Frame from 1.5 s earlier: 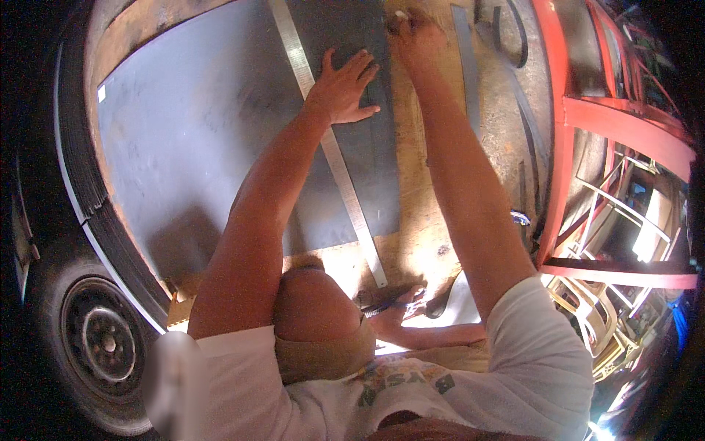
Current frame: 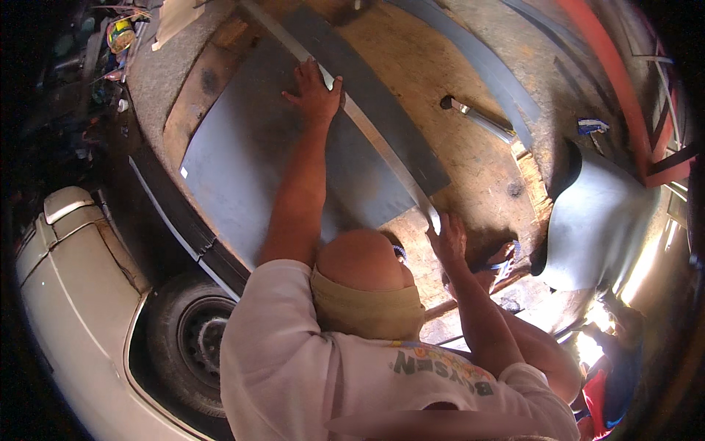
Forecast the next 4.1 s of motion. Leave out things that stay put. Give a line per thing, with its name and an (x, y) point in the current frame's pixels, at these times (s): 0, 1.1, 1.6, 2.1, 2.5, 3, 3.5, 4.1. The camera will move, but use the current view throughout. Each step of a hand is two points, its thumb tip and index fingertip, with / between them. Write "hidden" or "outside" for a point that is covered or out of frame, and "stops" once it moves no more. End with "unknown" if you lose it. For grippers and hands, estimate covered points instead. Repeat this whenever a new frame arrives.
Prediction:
long steel ruler: (350, 108) (365, 101) (364, 94) (360, 95) (361, 94) (362, 92) (370, 101) (360, 84)
left hand: (340, 78)/(308, 59) (341, 54)/(303, 35) unknown
right hand: (431, 226)/(441, 212) (433, 204)/(442, 193) (433, 197)/(441, 184) (438, 210)/(445, 198) (438, 209)/(445, 198) (438, 211)/(446, 198) (433, 202)/(443, 188) (431, 190)/(439, 176)

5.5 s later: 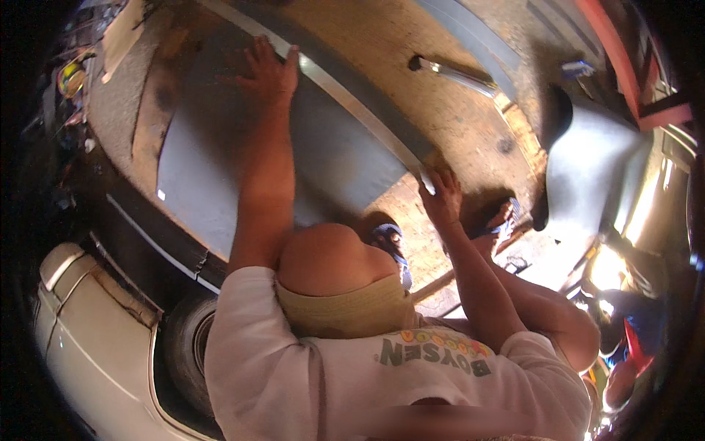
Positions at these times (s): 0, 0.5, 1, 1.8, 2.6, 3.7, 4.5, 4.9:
long steel ruler: (328, 83) (325, 83) (331, 82) (330, 105) (330, 105) (322, 100) (314, 90) (315, 86)
utility knife: (458, 76) (458, 76) (458, 76) (453, 84) (454, 109) (384, 130) (265, 65) (247, 39)
right hand: (421, 183)/(429, 168) (418, 179)/(425, 167) (420, 179)/(428, 165) (445, 82)/(441, 65) (441, 95)/(445, 85) (392, 90)/(392, 92) (286, 62)/(284, 46) (260, 41)/(261, 23)

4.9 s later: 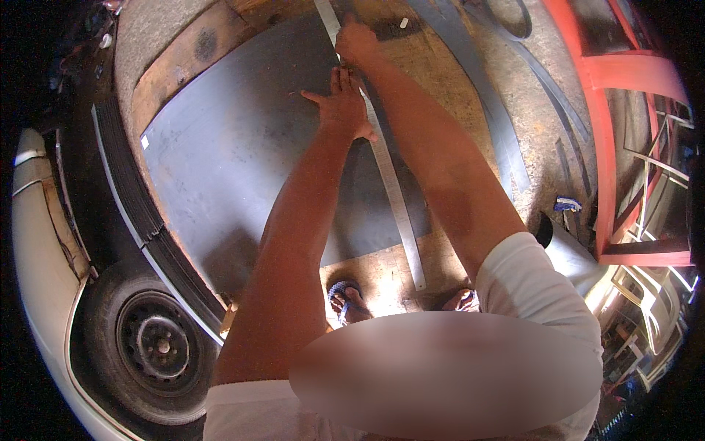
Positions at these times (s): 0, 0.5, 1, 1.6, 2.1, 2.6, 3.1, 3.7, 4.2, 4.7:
long steel ruler: (370, 116) (368, 117) (365, 118) (368, 118) (369, 126) (369, 127) (373, 132) (377, 150) (374, 147) (373, 155)
utility knife: (346, 28) (343, 25) hidden hidden hidden (372, 109) (386, 143) (385, 146) (385, 153) (385, 160)
right hand: (340, 36)/(350, 19) (338, 34)/(347, 25) (330, 29)/(337, 24) (346, 54)/(358, 42) (352, 82)/(369, 73) (369, 118)/(380, 106) (387, 161)/(393, 145) (387, 157)/(391, 146) (378, 149)/(385, 136) (385, 173)/(390, 161)

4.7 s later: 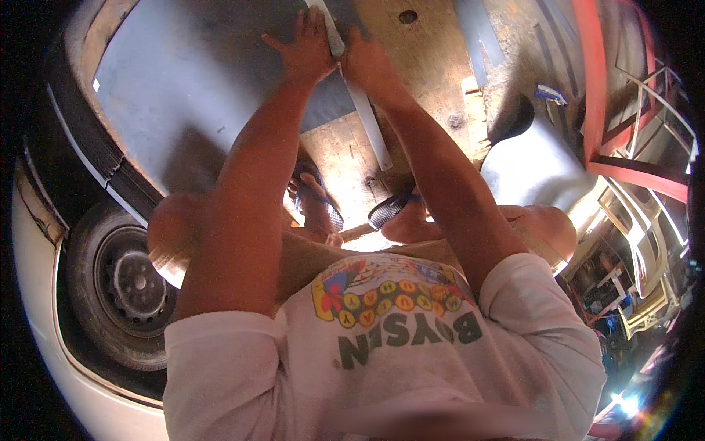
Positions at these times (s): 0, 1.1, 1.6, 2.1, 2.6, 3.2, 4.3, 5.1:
long steel ruler: (332, 33) (339, 50) (338, 61) (340, 70) (308, 12) (280, 13) stops
utility knife: (346, 37) (360, 72) (355, 79) (368, 118) (405, 121) (432, 52) (427, 48) (427, 48)
left hand: (337, 54)/(319, 13) (345, 58)/(324, 15) (341, 81)/(322, 43) (341, 73)/(321, 40) (343, 71)/(322, 34) outside outside outside
right hand: (346, 49)/(352, 36) (361, 84)/(366, 71) (359, 97)/(363, 81) (370, 135)/(375, 123) (406, 132)/(412, 107) (425, 51)/(441, 35) outside outside

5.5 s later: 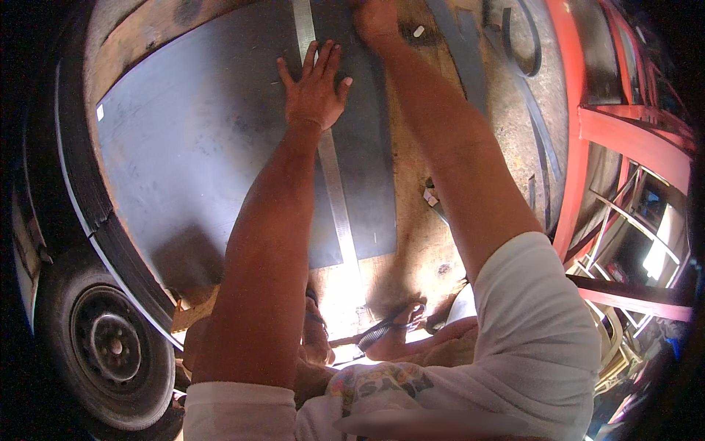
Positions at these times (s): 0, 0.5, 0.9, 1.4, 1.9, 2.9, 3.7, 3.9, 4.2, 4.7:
long steel ruler: (325, 135) (324, 135) (323, 136) (332, 160) (334, 178) (316, 120) (313, 120) (313, 124) (314, 130) (268, 189)
dark gray rubber strip: (378, 121) (376, 127) (378, 166) (395, 217) (434, 254) (512, 416) (463, 140) (460, 131) (460, 123) hidden
right hand: (354, 2)/outside (353, 35)/(346, 21) (369, 103)/(361, 91) (410, 307)/(409, 302) (445, 307)/(445, 301) (553, 422)/(559, 415) (451, 192)/(467, 188) (438, 192)/(456, 185) (442, 191)/(466, 180) (348, 209)/(362, 170)

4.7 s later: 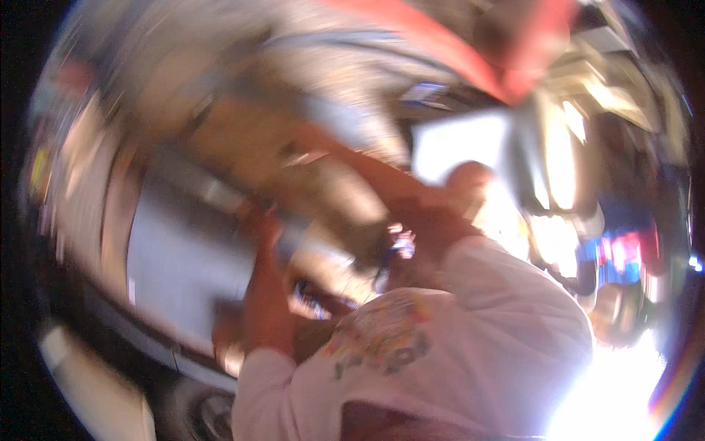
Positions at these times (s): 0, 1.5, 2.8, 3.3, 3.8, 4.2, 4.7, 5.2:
long steel ruler: (229, 201) (358, 173) (272, 156) (272, 156) (252, 149) (243, 150) (250, 171) (250, 171)
dark gray rubber strip: hidden hidden (363, 55) (363, 55) (310, 55) (301, 60) (236, 145) (259, 147)
left hand: (253, 236)/(236, 224) (371, 192)/(348, 174) (154, 138)/(122, 131) (242, 154)/(212, 135) (264, 150)/(246, 132) (268, 152)/(247, 136) (267, 139)/(250, 134) (253, 119)/(224, 113)
right hand: (263, 178)/(263, 156) (485, 105)/(487, 93) (444, 117)/(448, 103) (368, 196)/(371, 178) (363, 88)/(368, 71) (365, 89)/(367, 65) (313, 161)/(319, 137) (322, 201)/(331, 168)

